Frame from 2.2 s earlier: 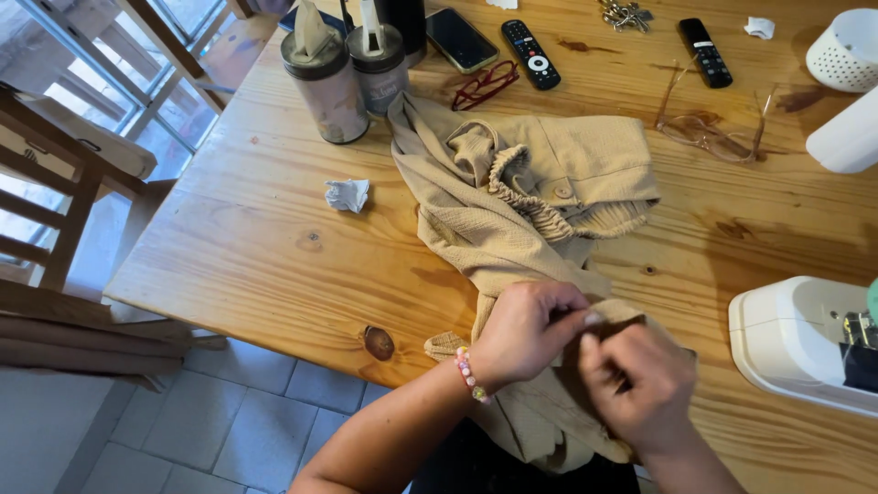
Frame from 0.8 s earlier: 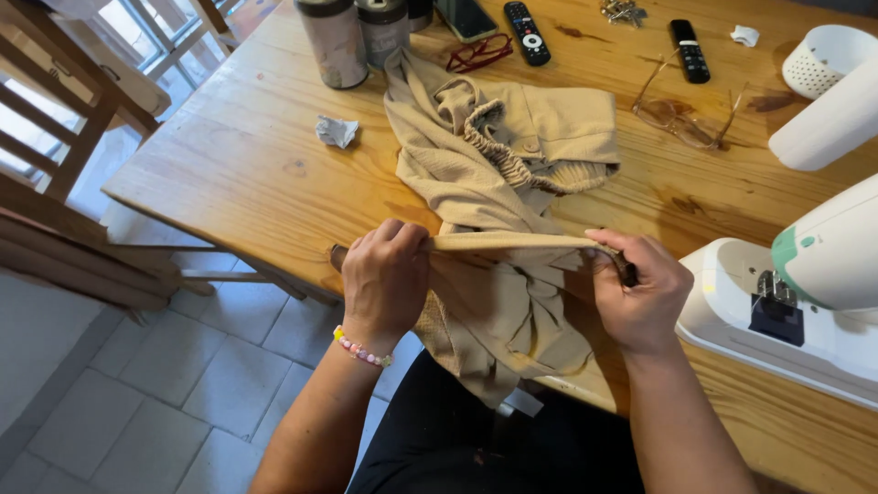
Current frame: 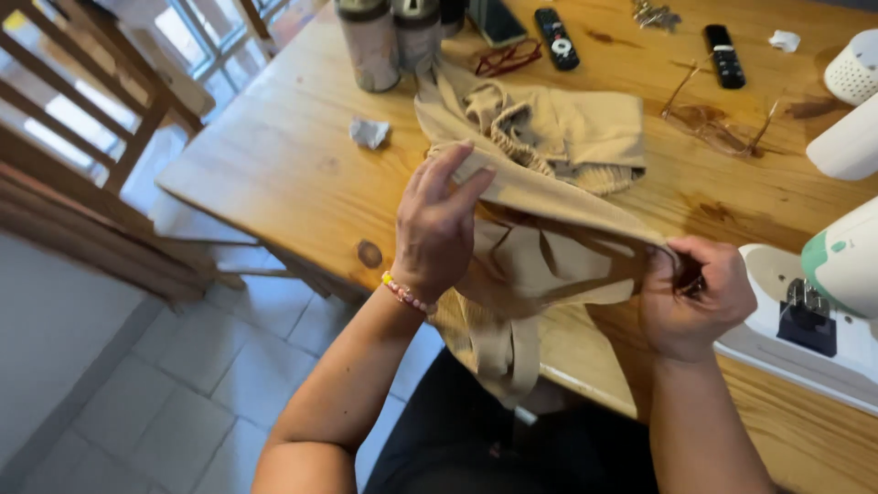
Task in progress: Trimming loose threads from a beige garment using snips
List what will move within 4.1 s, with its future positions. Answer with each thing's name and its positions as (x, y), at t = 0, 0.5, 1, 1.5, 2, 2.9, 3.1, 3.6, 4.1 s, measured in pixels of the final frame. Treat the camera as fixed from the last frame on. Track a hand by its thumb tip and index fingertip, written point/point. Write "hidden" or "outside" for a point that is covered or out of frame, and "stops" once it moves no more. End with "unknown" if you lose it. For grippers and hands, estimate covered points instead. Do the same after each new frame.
beige garment: (514, 206) (497, 173) (518, 151) (519, 146) (532, 144) stops
black thread snips: (690, 283) (579, 251) (570, 269) (622, 198) (653, 199) (647, 214) (635, 198) (609, 192) (609, 191)
left hand: (458, 189)/(490, 171) (491, 148)/(498, 79) (525, 211)/(527, 214) (563, 183)/(561, 187) (587, 185)/(590, 190) (587, 190)/(582, 195) stops
right hand: (666, 244)/(675, 242) (596, 219)/(574, 210) (544, 242)/(541, 235) (582, 191)/(578, 190) (611, 183)/(625, 190) (613, 187)/(619, 184) (601, 191)/(624, 165) (596, 194)/(612, 168) (598, 193)/(616, 166)

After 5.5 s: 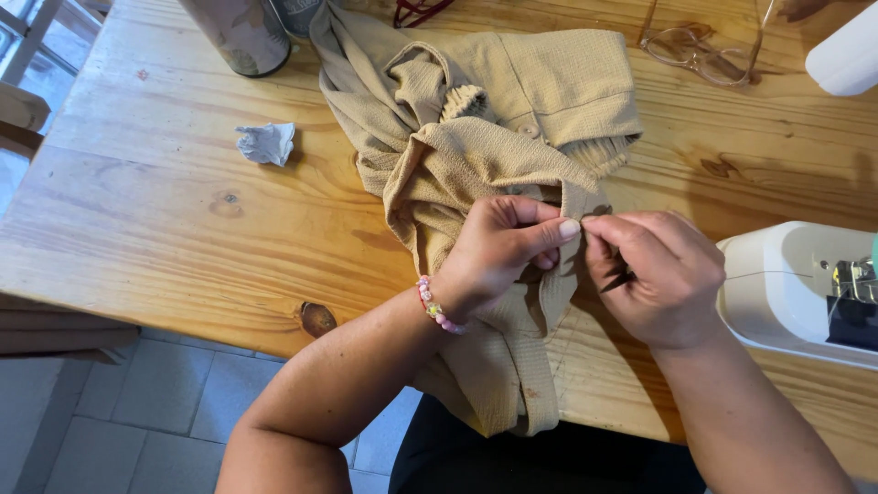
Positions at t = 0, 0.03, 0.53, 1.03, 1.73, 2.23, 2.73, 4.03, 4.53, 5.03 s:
beige garment: (476, 167) (476, 167) (479, 175) (488, 166) (484, 178) (491, 178) (494, 175) (496, 170) (488, 182) (484, 177)
black thread snips: (620, 272) (619, 272) (658, 269) (613, 286) (612, 262) (655, 247) (627, 260) (642, 248) (611, 279) (666, 226)
left hand: (575, 227)/(571, 234) (576, 228)/(573, 235) (575, 234)/(568, 244) (581, 234)/(570, 242) (579, 248)/(563, 249) (584, 246)/(570, 249) (593, 251)/(578, 258) (608, 258)/(557, 259) (606, 272)/(555, 281) (591, 257)/(558, 267)
right hand: (597, 225)/(590, 221) (597, 223)/(591, 223) (609, 232)/(608, 220) (611, 255)/(596, 233) (606, 223)/(612, 220) (592, 240)/(608, 232) (595, 225)/(621, 237) (609, 228)/(622, 240) (591, 246)/(611, 250) (634, 209)/(644, 212)

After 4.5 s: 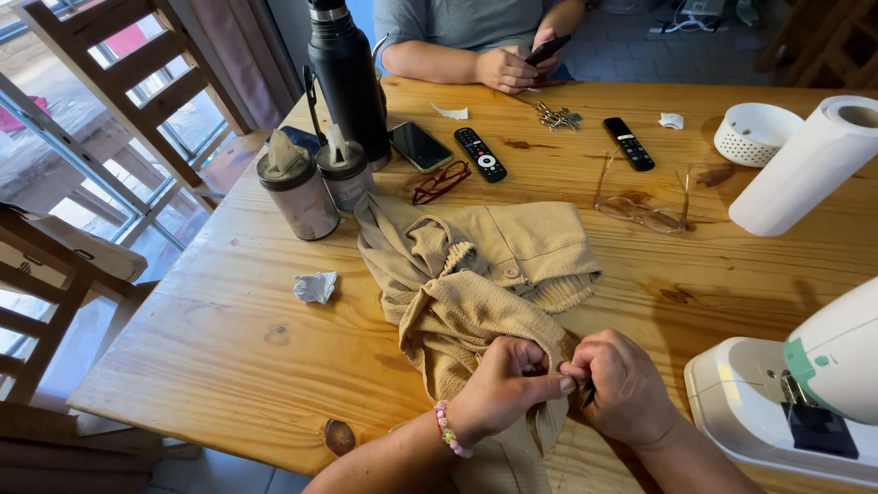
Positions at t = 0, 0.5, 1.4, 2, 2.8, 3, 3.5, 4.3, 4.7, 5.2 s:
black thread snips: (587, 390) (622, 343) (613, 357) (607, 353) (632, 359) (621, 358) (625, 347) (625, 353) (617, 343) (601, 353)
left hand: (578, 382)/(538, 390) (565, 369)/(540, 379) (563, 363)/(545, 362) (566, 366)/(548, 366) (562, 364)/(552, 363) (564, 366)/(549, 360) (563, 364)/(552, 361) (553, 358)/(549, 347) (560, 365)/(554, 352) (574, 362)/(520, 371)
right hand: (567, 361)/(583, 364) (594, 330)/(604, 333) (567, 349)/(579, 356) (577, 342)/(588, 354) (578, 360)/(594, 336) (565, 355)/(578, 359) (591, 335)/(604, 349) (572, 349)/(583, 334) (564, 340)/(579, 339) (567, 346)/(581, 353)

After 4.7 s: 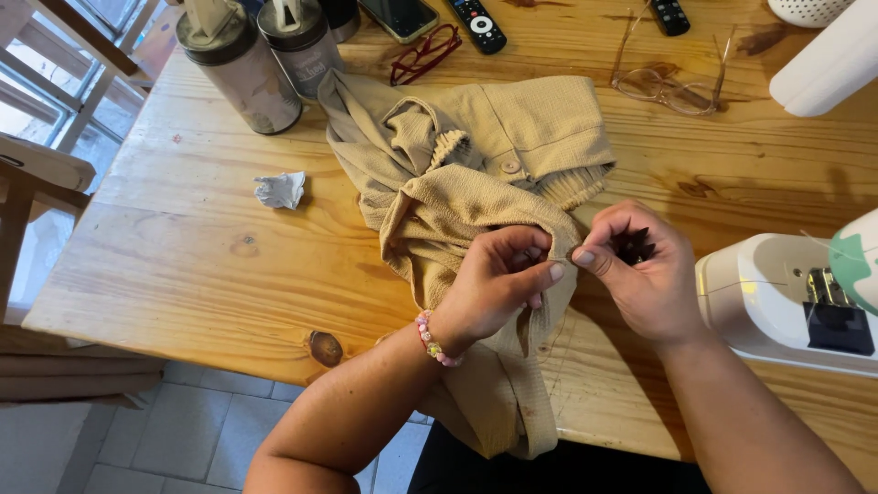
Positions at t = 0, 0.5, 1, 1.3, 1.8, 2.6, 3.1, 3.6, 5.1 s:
black thread snips: (632, 247) (617, 260) (614, 276) (612, 282) (632, 282) (638, 234) (629, 251) (595, 286) (648, 250)
left hand: (562, 272)/(556, 257) (582, 271)/(518, 282) (569, 270)/(536, 279) (572, 271)/(528, 282) (571, 269)/(532, 284) (564, 274)/(553, 281) (573, 279)/(559, 290) (574, 285)/(552, 302) (571, 265)/(564, 266)
right hand: (570, 245)/(587, 243) (577, 254)/(591, 261) (577, 262)/(592, 268) (577, 263)/(586, 264) (578, 269)/(589, 270) (602, 217)/(621, 223) (576, 261)/(587, 263) (561, 261)/(584, 269) (599, 252)/(613, 243)

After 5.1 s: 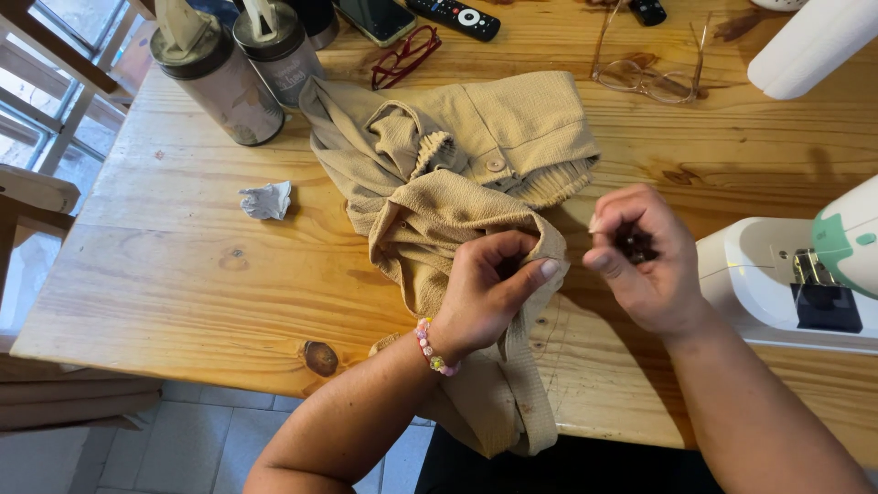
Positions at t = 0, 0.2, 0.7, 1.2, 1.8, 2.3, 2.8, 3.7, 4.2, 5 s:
black thread snips: (635, 244) (625, 250) (601, 273) (599, 269) (639, 231) (634, 254) (613, 267) (604, 252) (600, 252) (606, 244)
left hand: (560, 264)/(553, 265) (558, 263)/(553, 264) (562, 275)/(551, 283) (547, 253)/(547, 217) (536, 243)/(537, 230) (524, 237)/(531, 237) (521, 239)/(520, 242) (541, 255)/(540, 251) (536, 250)/(537, 249) (539, 258)/(539, 258)
right hand: (586, 249)/(600, 239) (564, 265)/(583, 245) (561, 255)/(583, 257) (528, 309)/(575, 245) (610, 262)/(595, 229) (574, 250)/(573, 211) (553, 251)/(554, 247) (558, 238)/(558, 245) (554, 242)/(555, 249) (553, 251)/(558, 249)

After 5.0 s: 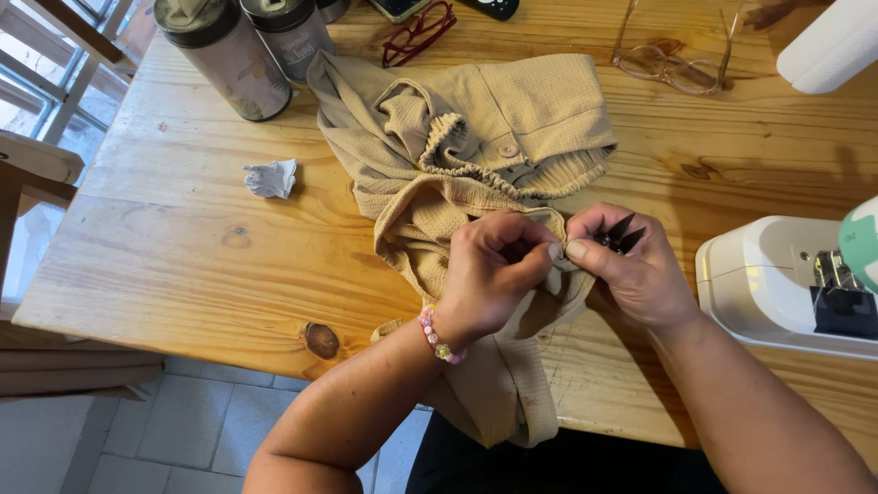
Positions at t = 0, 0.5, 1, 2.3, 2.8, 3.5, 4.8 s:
black thread snips: (620, 239) (628, 238) (630, 243) (578, 232) (580, 232) (580, 230) (586, 236)
left hand: (550, 251)/(550, 251) (558, 248)/(559, 238) (556, 254)/(559, 253) (562, 243)/(555, 229) stops
right hand: (564, 244)/(570, 242) (572, 243)/(578, 239) (577, 247)/(582, 239) (574, 235)/(580, 204) (576, 238)/(577, 205) (574, 235)/(579, 204) (576, 233)/(582, 219)

